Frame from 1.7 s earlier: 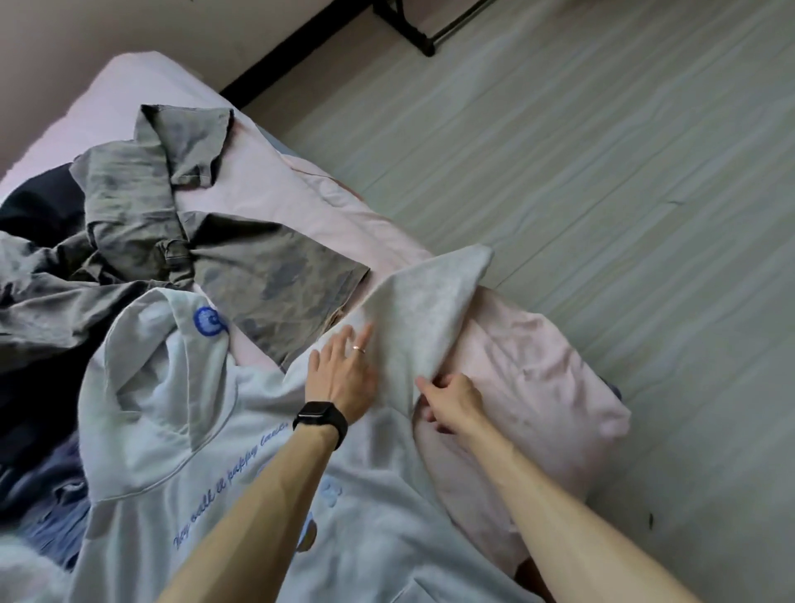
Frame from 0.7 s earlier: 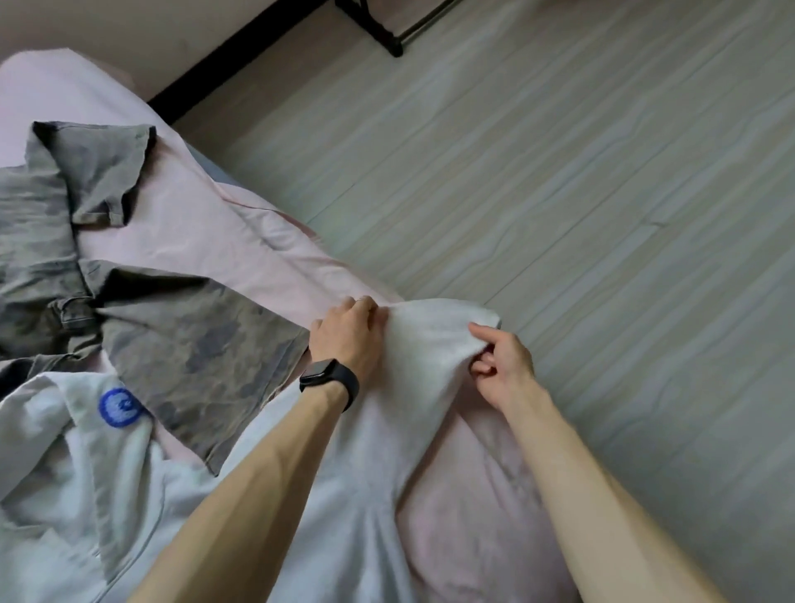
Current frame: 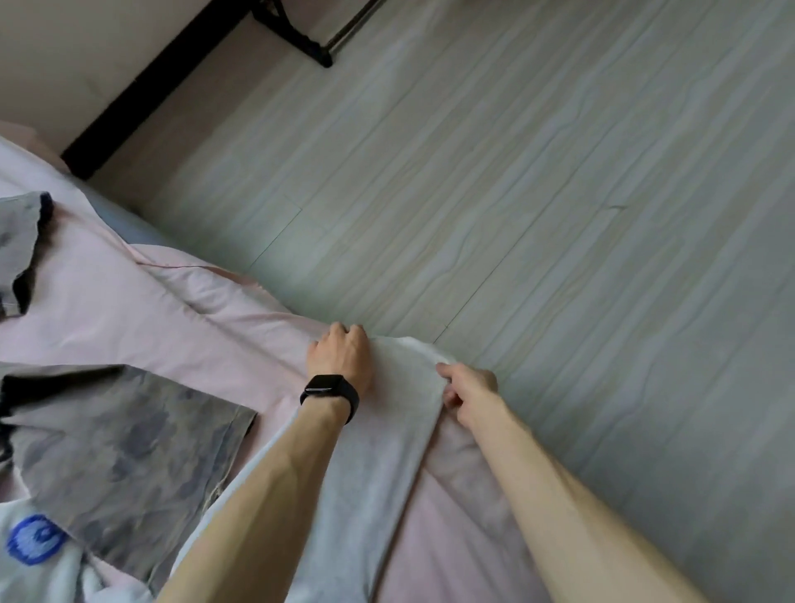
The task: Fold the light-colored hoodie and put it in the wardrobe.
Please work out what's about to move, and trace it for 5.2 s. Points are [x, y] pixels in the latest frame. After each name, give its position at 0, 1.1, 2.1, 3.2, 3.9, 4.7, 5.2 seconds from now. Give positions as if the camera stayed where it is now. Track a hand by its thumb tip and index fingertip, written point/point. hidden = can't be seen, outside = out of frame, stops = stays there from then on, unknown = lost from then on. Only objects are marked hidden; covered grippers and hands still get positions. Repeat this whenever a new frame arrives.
light-colored hoodie: [354, 522] outside outside outside outside outside outside
left hand: [354, 343]/[355, 338] outside/[120, 565] outside outside/[162, 600] outside outside outside
right hand: [432, 374]/[442, 379] outside outside outside outside outside outside

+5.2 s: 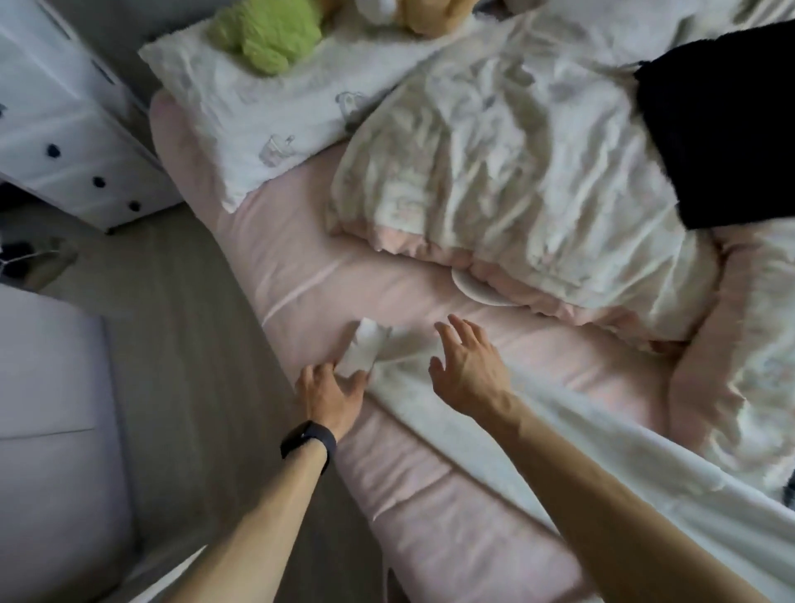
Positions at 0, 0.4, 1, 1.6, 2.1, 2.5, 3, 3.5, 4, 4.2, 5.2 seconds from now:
light-colored hoodie: [720, 535] [705, 537] outside outside outside outside outside outside outside outside outside
left hand: [361, 373]/[334, 369] [365, 375]/[353, 376] outside outside outside/[635, 587] [593, 578]/[578, 563] outside/[714, 556] outside outside outside outside
right hand: [434, 358]/[439, 319] [413, 341]/[406, 327] outside outside outside outside/[675, 568] outside outside outside outside outside

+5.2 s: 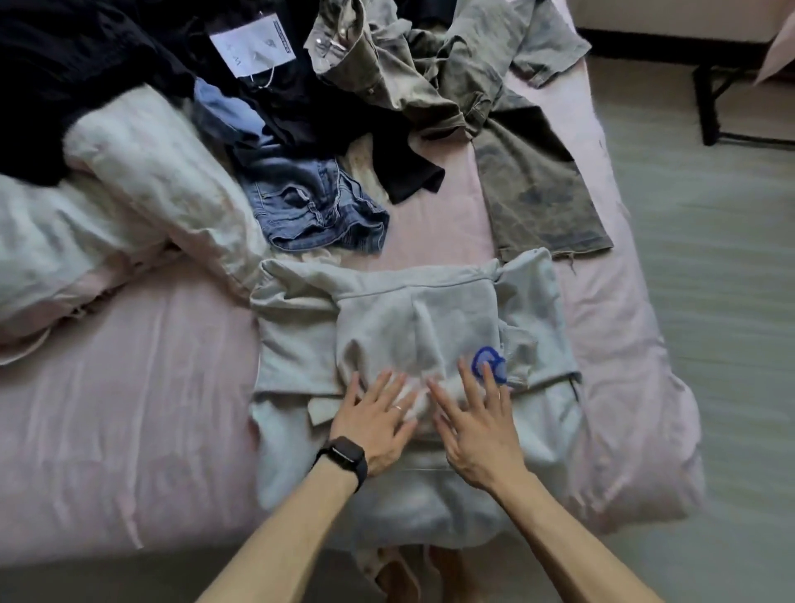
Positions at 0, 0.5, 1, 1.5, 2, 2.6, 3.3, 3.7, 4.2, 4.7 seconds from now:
light-colored hoodie: [416, 392] [416, 396] [411, 409] [413, 451] [420, 488] [422, 493] [407, 360] [415, 365] [424, 359] [423, 346]
left hand: [413, 416]/[418, 377] [323, 515]/[298, 473] [284, 550]/[286, 510] [294, 600]/[313, 568] outside outside/[218, 600] [269, 285]/[277, 278] [304, 339]/[288, 344] [311, 297]/[284, 311] [299, 249]/[280, 254]
right hand: [439, 417]/[435, 376] [507, 519]/[538, 481] [524, 545]/[543, 545] outside/[566, 585] outside [654, 590]/[639, 545] [513, 321]/[529, 290] [523, 304]/[531, 298] [561, 278]/[567, 289] [560, 247]/[563, 253]

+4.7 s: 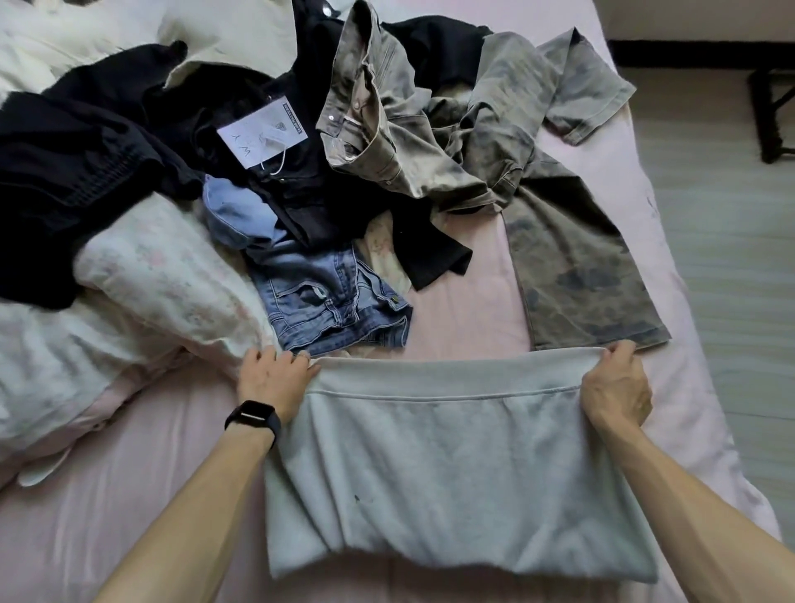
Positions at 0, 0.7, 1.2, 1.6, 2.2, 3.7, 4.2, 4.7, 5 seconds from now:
light-colored hoodie: [453, 466] [445, 462] [459, 464] [432, 475] [433, 463] [454, 460] [366, 486] [313, 493] [333, 479]
left hand: [315, 362]/[296, 365] [328, 461]/[320, 422] [305, 561]/[289, 558] [244, 565]/[231, 534] [369, 491]/[369, 446] [588, 541]/[584, 479] [371, 550]/[348, 523] [244, 541]/[226, 513] [285, 525]/[283, 480]
right hand: [610, 355]/[614, 360] [548, 451]/[564, 416] [373, 582]/[360, 505] [405, 562]/[401, 480] [514, 498]/[532, 453] [589, 400]/[599, 385] [359, 391]/[372, 405] [272, 429]/[269, 422] [346, 505]/[363, 447]

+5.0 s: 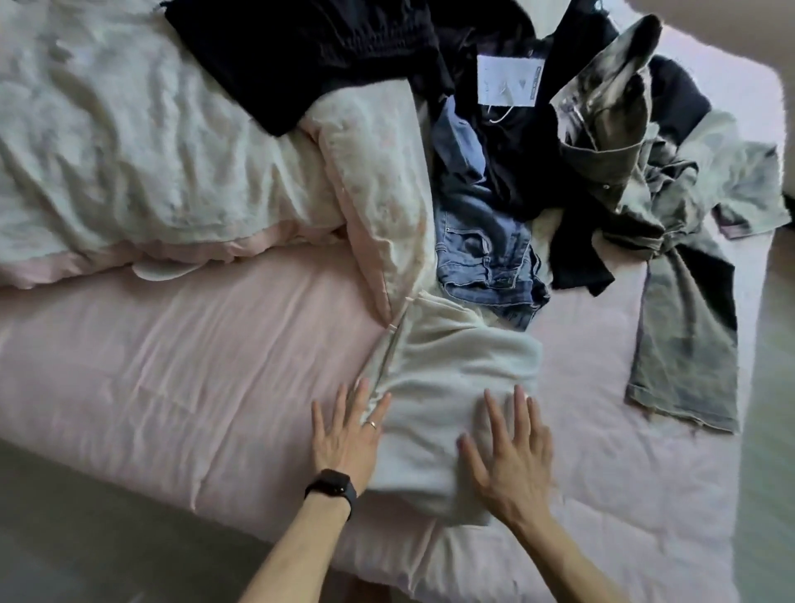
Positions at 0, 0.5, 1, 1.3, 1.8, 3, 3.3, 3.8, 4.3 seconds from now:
light-colored hoodie: [447, 410] [446, 409] [452, 402] [449, 400] [420, 416] hidden hidden hidden hidden
left hand: [374, 429]/[387, 390] [418, 408]/[421, 373] [439, 411]/[414, 360] [414, 411]/[424, 376] [366, 463]/[371, 389] unknown
right hand: [469, 437]/[493, 397] [466, 431]/[485, 398] [461, 426]/[505, 397] [469, 428]/[493, 400] [471, 430]/[477, 368] unknown

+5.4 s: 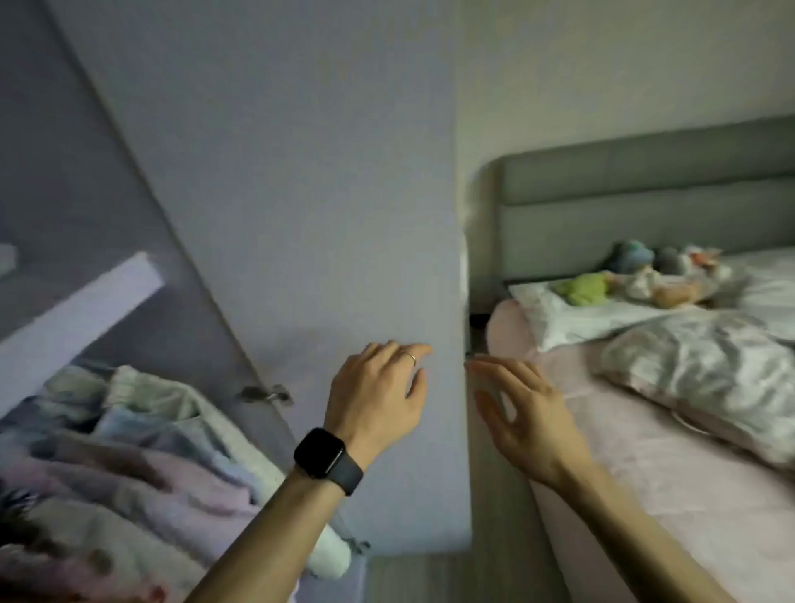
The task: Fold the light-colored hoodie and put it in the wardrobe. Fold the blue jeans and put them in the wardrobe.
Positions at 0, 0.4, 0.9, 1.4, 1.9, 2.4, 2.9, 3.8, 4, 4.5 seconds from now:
left hand: [421, 375]/[428, 356] outside outside outside outside unknown
right hand: [481, 396]/[469, 367] outside outside outside outside unknown

